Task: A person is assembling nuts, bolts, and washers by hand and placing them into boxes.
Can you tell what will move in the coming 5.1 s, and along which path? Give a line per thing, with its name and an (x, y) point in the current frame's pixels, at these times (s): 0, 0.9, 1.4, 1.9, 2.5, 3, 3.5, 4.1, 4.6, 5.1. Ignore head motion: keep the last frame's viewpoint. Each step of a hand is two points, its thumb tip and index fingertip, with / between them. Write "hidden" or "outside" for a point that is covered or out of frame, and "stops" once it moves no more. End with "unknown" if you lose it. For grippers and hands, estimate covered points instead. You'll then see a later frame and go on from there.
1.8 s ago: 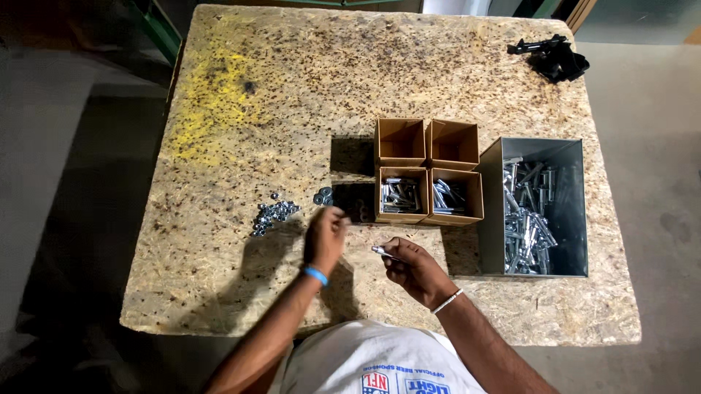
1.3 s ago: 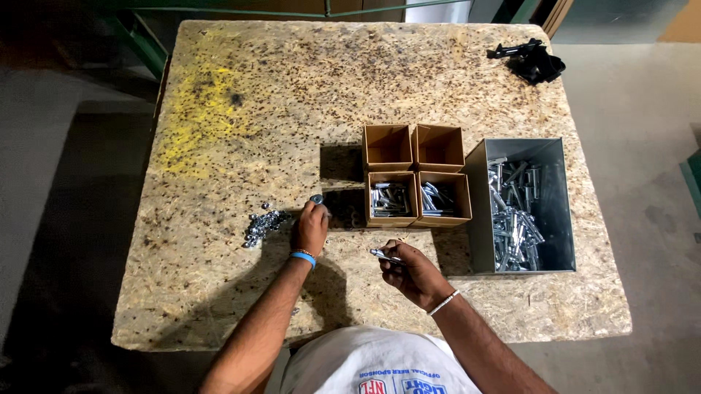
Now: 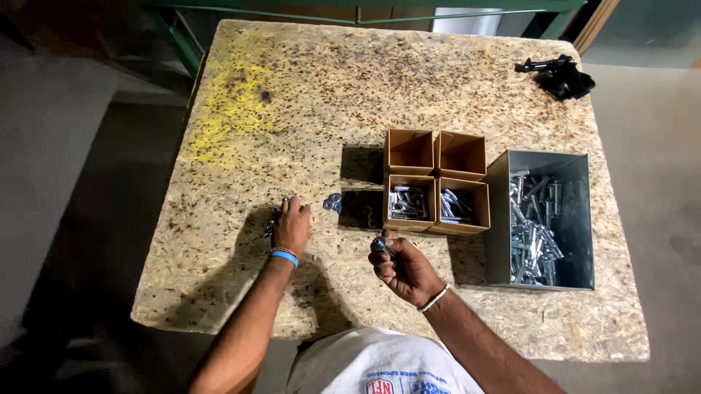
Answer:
silver bolt: (384, 248) (398, 252) (391, 252) (393, 252) (392, 251) (392, 246) (395, 250) (535, 257) hidden hidden
silver hex nut: hidden (356, 221) (379, 249) (383, 251) (378, 249) (383, 243) (387, 249) hidden hidden hidden
left hand: (302, 217)/(307, 211) (350, 218)/(354, 214) (381, 255)/(383, 235) (383, 251)/(388, 242) (390, 260)/(393, 228) (375, 250)/(393, 234) (389, 247)/(380, 257) (399, 255)/(395, 237) (388, 245)/(387, 229) (354, 234)/(351, 228)
right hand: (385, 243)/(387, 238) (395, 247)/(401, 247) (390, 252)/(397, 249) (389, 253)/(397, 251) (389, 251)/(397, 249) (390, 249)/(397, 246) (396, 251)/(402, 251) (507, 245)/(521, 235) (498, 230)/(505, 217) (460, 212)/(462, 210)

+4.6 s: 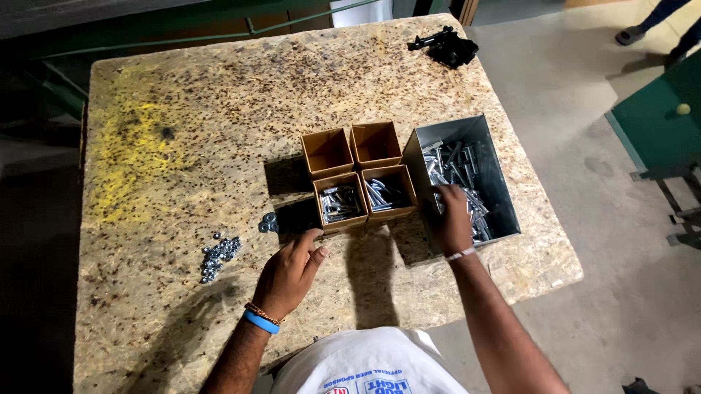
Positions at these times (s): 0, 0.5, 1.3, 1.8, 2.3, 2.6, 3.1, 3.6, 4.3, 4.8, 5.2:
silver bolt: hidden hidden hidden (423, 219) (404, 223) (379, 237) (341, 263) (340, 256) (344, 254) (327, 254) (328, 247)
silver metal sleeve: hidden hidden hidden hidden (343, 192) (323, 239) (314, 271) hidden hidden hidden hidden
steel washer: hidden hidden hidden hidden hidden hidden hidden hidden (278, 223) (308, 251) (321, 241)
left hand: (323, 248)/(320, 233) (288, 247)/(287, 242) (350, 205)/(348, 201) (357, 212)/(354, 204) (336, 198)/(340, 191) (305, 244)/(312, 235) (302, 281)/(308, 266) (271, 241)/(270, 235) (278, 229)/(280, 233) (306, 261)/(307, 248) (249, 254)/(247, 248)
right hand: (428, 201)/(430, 187) (395, 192)/(396, 190) (396, 194)/(395, 194) (429, 211)/(416, 211) (412, 227)/(405, 218) (376, 242)/(373, 231) (350, 257)/(347, 256) (348, 254)/(347, 258) (348, 251)/(347, 253) (326, 249)/(324, 249) (330, 245)/(323, 247)

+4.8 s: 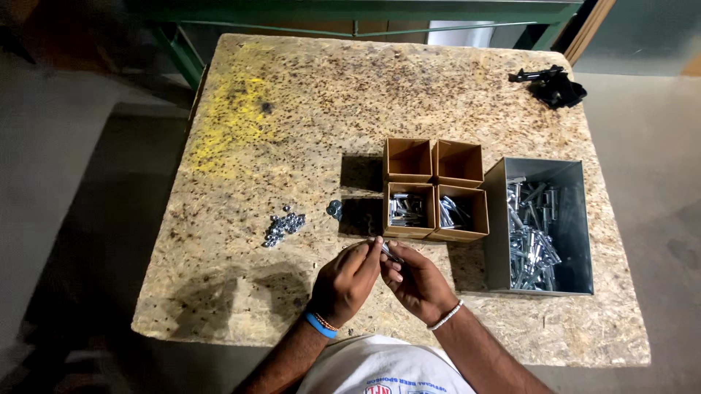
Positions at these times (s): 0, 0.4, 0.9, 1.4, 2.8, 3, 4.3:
silver bolt: (390, 254) (393, 247) (395, 252) (400, 256) (406, 257) (405, 256) (529, 258)
steel washer: (381, 244) (387, 240) (387, 244) (391, 254) (395, 253) (394, 254) hidden
left hand: (376, 253)/(382, 240) (311, 234)/(310, 228) (311, 225)/(305, 221) (386, 257)/(390, 240) (388, 258)/(392, 246) (387, 257)/(396, 243) (395, 267)/(394, 243)
right hand: (390, 248)/(388, 248) (395, 246)/(387, 246) (398, 245)/(393, 244) (408, 254)/(409, 261) (411, 257)/(410, 260) (410, 256)/(409, 258) (498, 245)/(505, 245)

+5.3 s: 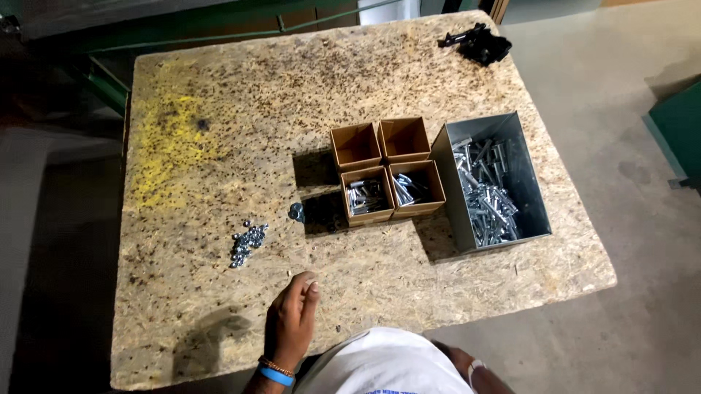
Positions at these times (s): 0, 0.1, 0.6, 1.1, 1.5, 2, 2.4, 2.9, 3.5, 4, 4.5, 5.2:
silver bolt: hidden hidden hidden hidden hidden hidden hidden (415, 177) (429, 210) (385, 225) (357, 262) (355, 247)
silver metal sleeve: hidden hidden hidden hidden hidden hidden hidden hidden hidden (341, 234) (324, 271) hidden
left hand: (313, 287)/(313, 277) (315, 287)/(315, 278) (305, 288)/(304, 277) (308, 288)/(306, 276) (314, 287)/(310, 274) (321, 280)/(319, 267) (334, 259)/(329, 250) (369, 205)/(365, 201) (359, 199)/(369, 204) (354, 237)/(342, 213) (341, 270)/(340, 266) (296, 221)/(289, 213)
right hand: (438, 382)/(436, 350) (434, 393)/(433, 360) outside/(429, 378) (423, 386)/(430, 380) (433, 342)/(453, 351) (415, 193)/(418, 194) (412, 188)/(411, 187) (417, 193)/(422, 188) (425, 223)/(416, 219) (394, 225)/(384, 230) (355, 266)/(348, 268) (365, 248)/(368, 252)

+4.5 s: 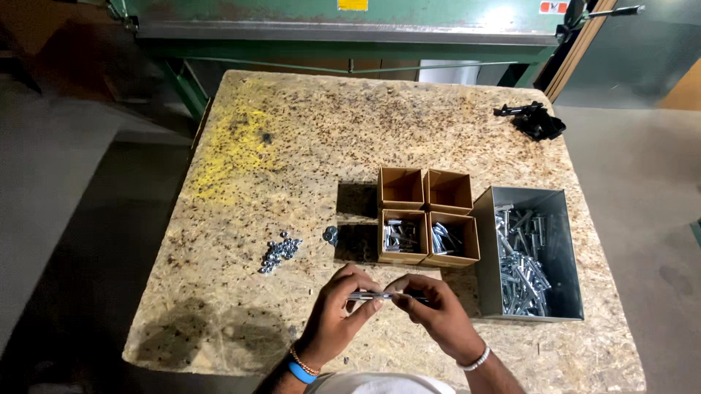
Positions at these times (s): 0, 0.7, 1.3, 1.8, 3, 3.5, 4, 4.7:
silver bolt: (394, 295) (390, 281) (390, 279) (382, 283) (395, 282) (393, 285) (392, 293) (397, 292)
steel washer: hidden hidden (372, 264) (374, 277) (388, 276) (387, 282) (384, 292) (383, 288)
left hand: (383, 298)/(381, 294) (331, 243)/(326, 234) (371, 267)/(370, 261) (361, 293)/(364, 273) (310, 250)/(307, 247) (378, 289)/(384, 269) (380, 295)/(385, 276) (387, 305)/(387, 266)
right hand: (392, 298)/(385, 299) (400, 284)/(402, 290) (396, 280)/(395, 286) (381, 279)/(387, 289) (399, 280)/(404, 291) (397, 285)/(397, 292) (392, 293)/(392, 301) (392, 293)/(388, 296)

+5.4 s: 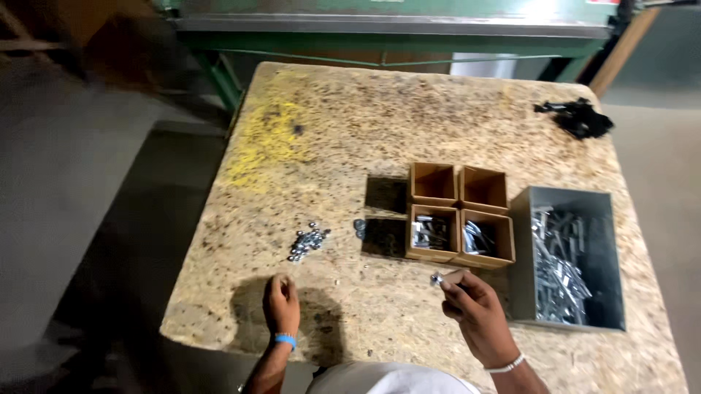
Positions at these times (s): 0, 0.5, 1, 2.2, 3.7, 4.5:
silver bolt: (444, 283) (433, 281) (435, 282) (433, 304) (415, 300) (577, 292)
steel washer: (436, 280) (426, 277) (427, 277) (419, 302) (399, 299) hidden
silver hex nut: hidden hidden (291, 255) (414, 303) (395, 299) hidden
left hand: (287, 276)/(287, 280) (255, 275)/(255, 270) (296, 260)/(294, 257) (413, 306)/(422, 296) (399, 302)/(396, 299) (403, 288)/(404, 283)
right hand: (443, 283)/(446, 293) (436, 283)/(434, 287) (437, 284)/(437, 287) (425, 302)/(421, 307) (406, 305)/(407, 307) (569, 287)/(579, 277)

